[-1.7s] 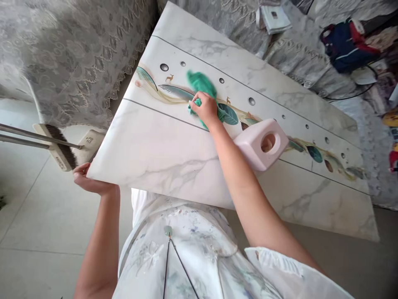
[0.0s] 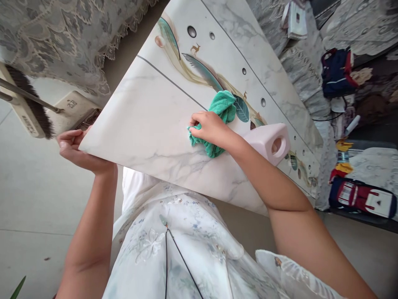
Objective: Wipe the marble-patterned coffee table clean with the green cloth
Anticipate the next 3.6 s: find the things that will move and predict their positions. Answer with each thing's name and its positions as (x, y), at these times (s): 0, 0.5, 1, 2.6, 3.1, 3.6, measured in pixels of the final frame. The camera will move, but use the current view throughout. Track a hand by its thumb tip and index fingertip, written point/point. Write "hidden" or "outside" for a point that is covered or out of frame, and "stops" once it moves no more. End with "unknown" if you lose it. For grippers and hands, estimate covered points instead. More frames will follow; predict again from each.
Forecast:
green cloth: (217, 119) (218, 117) (218, 117) hidden (274, 199) (275, 199)
left hand: (60, 140)/(79, 138) (62, 142)/(79, 138) (64, 142)/(79, 137) (141, 158)/(145, 157) unknown

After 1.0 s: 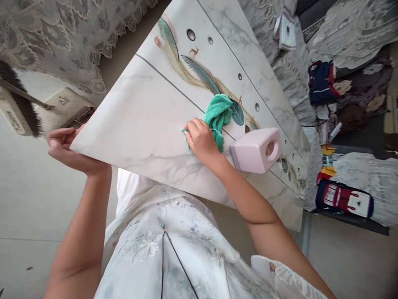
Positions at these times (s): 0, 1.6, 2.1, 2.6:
green cloth: (216, 119) hidden (267, 200) (267, 200)
left hand: (52, 139)/(70, 135) (136, 158)/(142, 157) unknown

